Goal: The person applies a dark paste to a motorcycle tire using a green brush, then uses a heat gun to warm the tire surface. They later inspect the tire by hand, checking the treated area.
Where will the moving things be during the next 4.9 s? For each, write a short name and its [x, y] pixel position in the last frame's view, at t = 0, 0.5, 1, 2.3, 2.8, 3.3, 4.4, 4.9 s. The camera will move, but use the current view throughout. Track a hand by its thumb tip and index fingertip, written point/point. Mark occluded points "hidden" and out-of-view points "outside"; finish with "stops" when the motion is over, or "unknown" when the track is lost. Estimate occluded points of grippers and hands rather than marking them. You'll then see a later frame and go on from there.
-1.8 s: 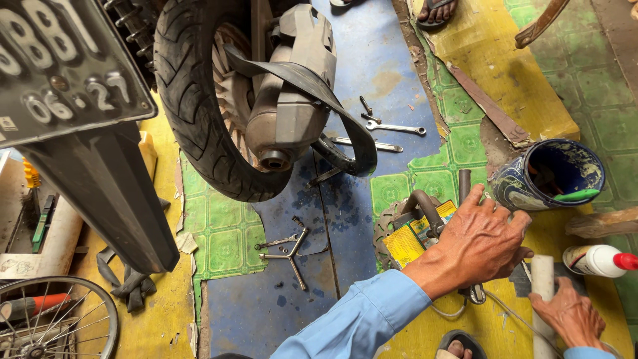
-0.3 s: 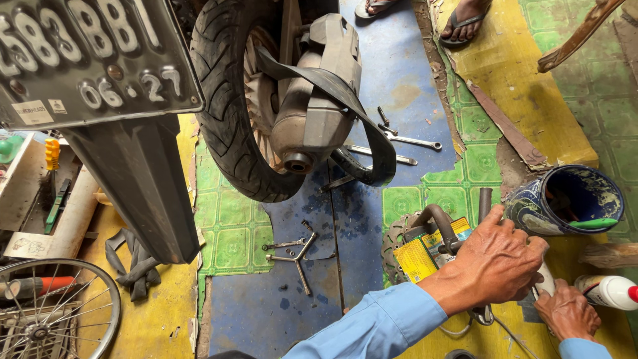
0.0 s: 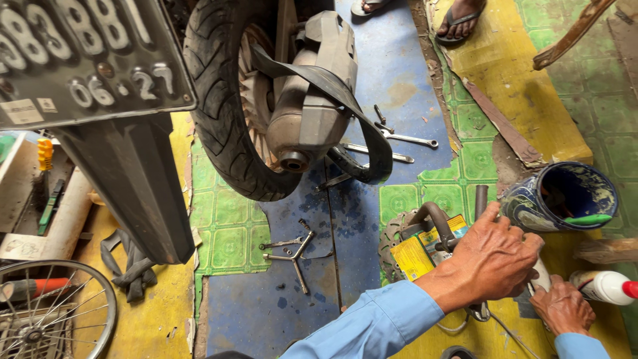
white plastic pipe: [539, 276] [538, 276] [539, 275] [538, 277] [537, 276] [534, 270] [582, 295] [538, 279]
left hand: [528, 273]/[521, 250] [526, 273]/[520, 251] [523, 271]/[517, 253] [523, 270]/[517, 252] [537, 263]/[538, 244] outside [494, 226]/[465, 166] [489, 227]/[460, 171]
right hand: [531, 282]/[546, 274] [531, 283]/[548, 274] [532, 283]/[547, 277] [532, 284]/[547, 274] [531, 283]/[545, 276] [530, 280]/[545, 270] outside [529, 305]/[554, 291]

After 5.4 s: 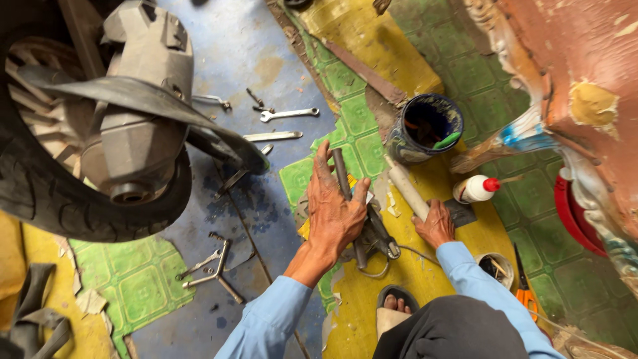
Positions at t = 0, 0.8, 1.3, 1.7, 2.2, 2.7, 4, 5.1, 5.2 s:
white plastic pipe: [411, 194] [413, 198] [473, 186] [383, 185] [363, 309] [341, 251] [299, 207] stops
thin metal saw blade: hidden hidden [406, 176] [313, 168] [286, 215] [305, 250] [350, 255] hidden hidden
left hand: [366, 181]/[324, 139] [371, 179]/[325, 139] [327, 165]/[321, 151] [300, 173]/[311, 175] [279, 205]/[281, 207] [295, 231]/[299, 235] [320, 224]/[317, 218] [310, 226]/[305, 224] [308, 226]/[304, 223]
right hand: [409, 214]/[427, 197] [415, 222]/[425, 210] [426, 229]/[431, 209] [375, 237]/[379, 219] [410, 326]/[391, 302] [337, 260]/[351, 244] [352, 254]/[355, 235] [454, 230]/[459, 228] [471, 228]/[474, 227]

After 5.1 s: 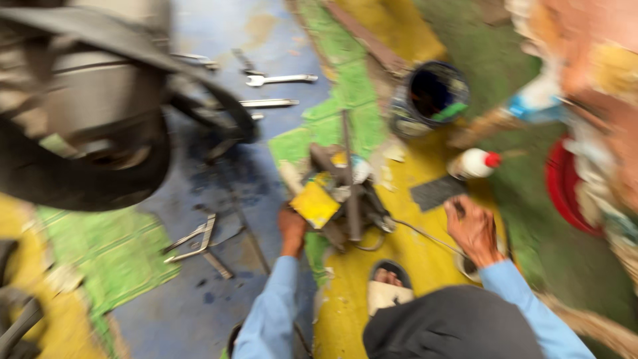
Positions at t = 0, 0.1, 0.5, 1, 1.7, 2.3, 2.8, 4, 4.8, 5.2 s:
white plastic pipe: [291, 179] [291, 179] [291, 179] [291, 179] [291, 179] [291, 179] [291, 179] [291, 179] [303, 193] [305, 209]
tire patch press with T-handle and yellow plate: [332, 197] [332, 197] [332, 197] [332, 197] [332, 197] [332, 197] [358, 190] [337, 194] [334, 190] [355, 218]
left hand: [301, 201]/[296, 198] [299, 200]/[295, 198] [293, 202]/[285, 201] [288, 203]/[274, 205] [272, 185]/[266, 184] [292, 187]/[292, 190] [346, 214]/[348, 217] [302, 196]/[305, 200] [279, 220]/[280, 226] [264, 280]/[265, 287]
right hand: [449, 206]/[453, 204] [465, 204]/[468, 203] [507, 230]/[507, 229] [485, 239]/[489, 236] [441, 258]/[444, 255] [389, 185]/[389, 180] [385, 167]/[390, 153] [386, 141]/[375, 145] [342, 177]/[345, 185] [348, 233]/[349, 238]

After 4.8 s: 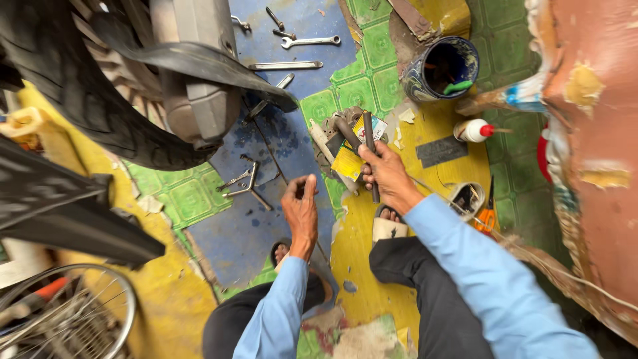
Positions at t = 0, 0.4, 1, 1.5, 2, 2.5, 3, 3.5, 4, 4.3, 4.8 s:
white plastic pipe: [328, 152] [331, 165] [368, 236] [427, 318] [486, 339] [516, 311] [517, 309] [524, 297] stops
tire patch press with T-handle and yellow plate: [354, 155] [367, 176] [400, 254] [453, 338] outside [532, 334] [534, 323] [542, 317] [546, 318] [545, 313] [545, 313]
left hand: [313, 177]/[311, 180] [307, 222]/[306, 225] [351, 269]/[340, 271] [418, 321]/[396, 321] [444, 345]/[421, 340] [431, 345]/[404, 339] [422, 350]/[398, 340] [422, 349]/[398, 345] [427, 352]/[406, 345] [412, 334]/[394, 327] [376, 253]/[370, 241]
right hand: [361, 148]/[363, 152] [362, 190]/[363, 192] [410, 300]/[407, 302] outside outside outside [592, 354]/[588, 347] [603, 338]/[602, 336] outside outside [448, 317]/[458, 306]

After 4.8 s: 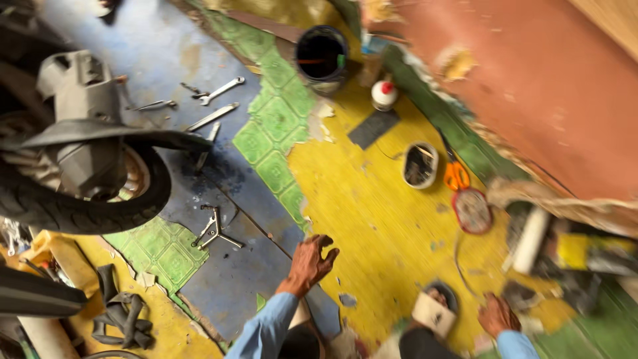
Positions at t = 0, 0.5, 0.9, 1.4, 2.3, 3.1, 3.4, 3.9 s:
left hand: [337, 249]/[331, 240] [292, 162]/[278, 157] [277, 161]/[266, 150] [181, 264]/[164, 252] unknown
right hand: [472, 299]/[480, 283] [457, 247]/[466, 233] [434, 184]/[440, 168] [344, 159]/[340, 144] [357, 170]/[359, 159] [381, 188]/[384, 177] [440, 220]/[444, 212] [463, 252]/[468, 248]

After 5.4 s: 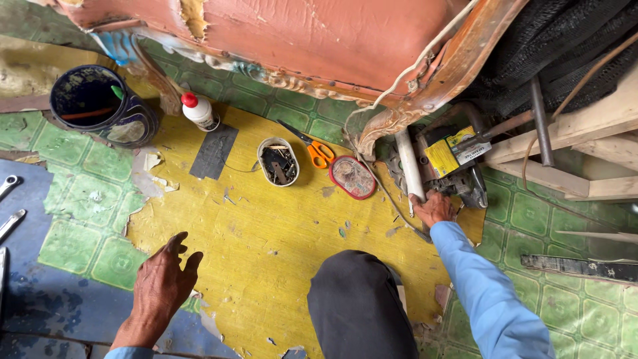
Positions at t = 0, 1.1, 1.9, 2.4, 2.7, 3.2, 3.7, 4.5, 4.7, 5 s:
white plastic pipe: [410, 168] [385, 171] [403, 161] [408, 166] [400, 166] [400, 165] [398, 171] stops
small white oval tub of parts: [278, 163] [278, 163] [278, 163] [278, 163] [278, 163] [278, 163] [278, 163] [283, 162] [303, 163] [311, 166]
left hand: [199, 256]/[184, 233] [201, 266]/[190, 246] [204, 266]/[193, 248] [205, 268]/[194, 249] [205, 268]/[195, 249] [207, 269]/[197, 252] [206, 272]/[197, 254] stops
right hand: [407, 195]/[425, 196] [392, 207]/[411, 192] [399, 185]/[417, 177] [406, 197]/[424, 189] [397, 195]/[420, 186] [395, 190]/[416, 181] [338, 185]/[348, 164] [298, 165]/[307, 170] [314, 165]/[324, 171] [340, 177]/[353, 161]

